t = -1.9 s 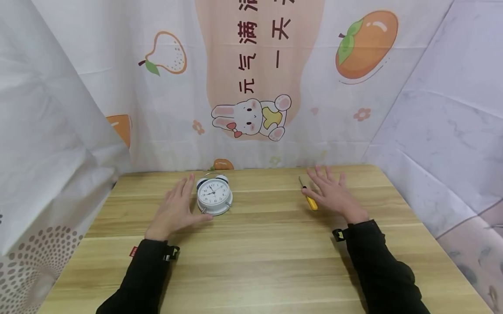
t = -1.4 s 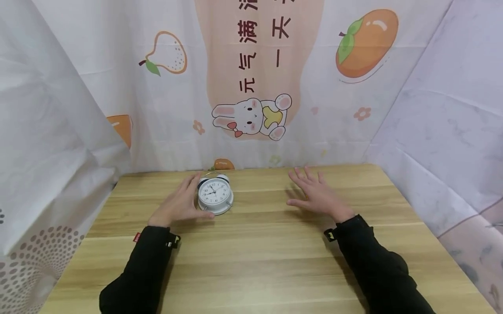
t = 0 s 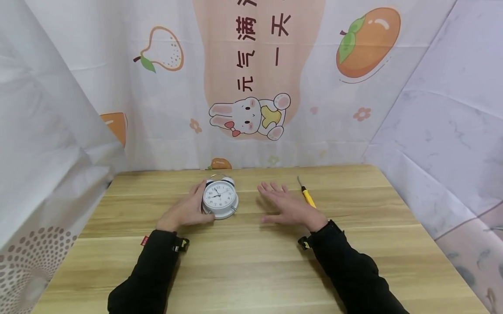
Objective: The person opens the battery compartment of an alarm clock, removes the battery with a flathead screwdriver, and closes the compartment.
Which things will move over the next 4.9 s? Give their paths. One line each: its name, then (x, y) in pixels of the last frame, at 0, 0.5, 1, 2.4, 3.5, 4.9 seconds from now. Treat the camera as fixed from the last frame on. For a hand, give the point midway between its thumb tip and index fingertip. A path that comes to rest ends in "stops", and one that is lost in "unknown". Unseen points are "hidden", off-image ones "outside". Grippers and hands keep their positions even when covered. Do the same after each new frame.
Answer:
white twin-bell alarm clock: (220, 198) (233, 203) (242, 208) stops
left hand: (214, 199) (227, 204) (237, 208) stops

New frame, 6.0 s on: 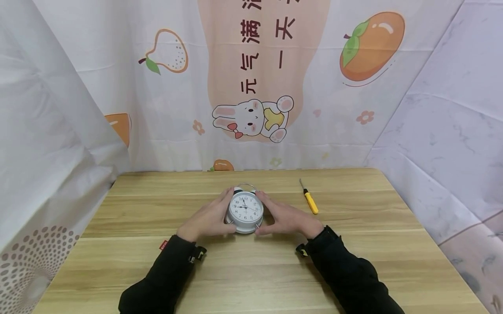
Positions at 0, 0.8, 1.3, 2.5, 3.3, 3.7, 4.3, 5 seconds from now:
left hand: (238, 208) (241, 206) (244, 205) (252, 205) (254, 204) (256, 204) (257, 211) (254, 212)

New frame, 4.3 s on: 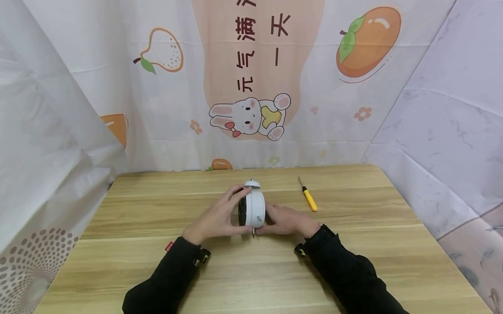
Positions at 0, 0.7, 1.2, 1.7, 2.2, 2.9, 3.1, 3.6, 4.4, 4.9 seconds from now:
right hand: (259, 216) (259, 216) (266, 202) (260, 204) (258, 207) (259, 208) (261, 207) (262, 206) stops

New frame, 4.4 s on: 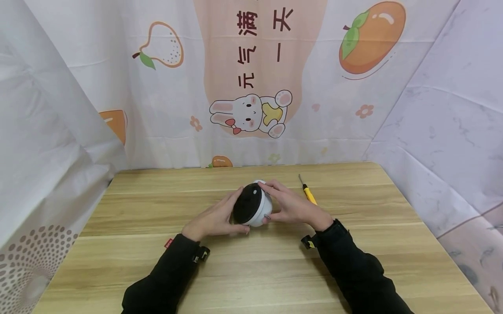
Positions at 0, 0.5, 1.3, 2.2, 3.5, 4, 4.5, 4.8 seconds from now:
black battery cover: (244, 215) (246, 215) (249, 215) (253, 219) stops

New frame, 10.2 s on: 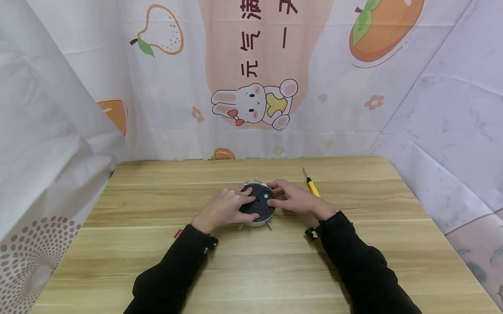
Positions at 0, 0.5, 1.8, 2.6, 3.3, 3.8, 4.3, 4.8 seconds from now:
black battery cover: (258, 212) (257, 212) (258, 209) (259, 208) (259, 208) (258, 207) (258, 202) (249, 193)
left hand: (261, 208) (261, 208) (260, 203) (260, 205) (260, 205) (260, 205) (260, 201) (250, 192)

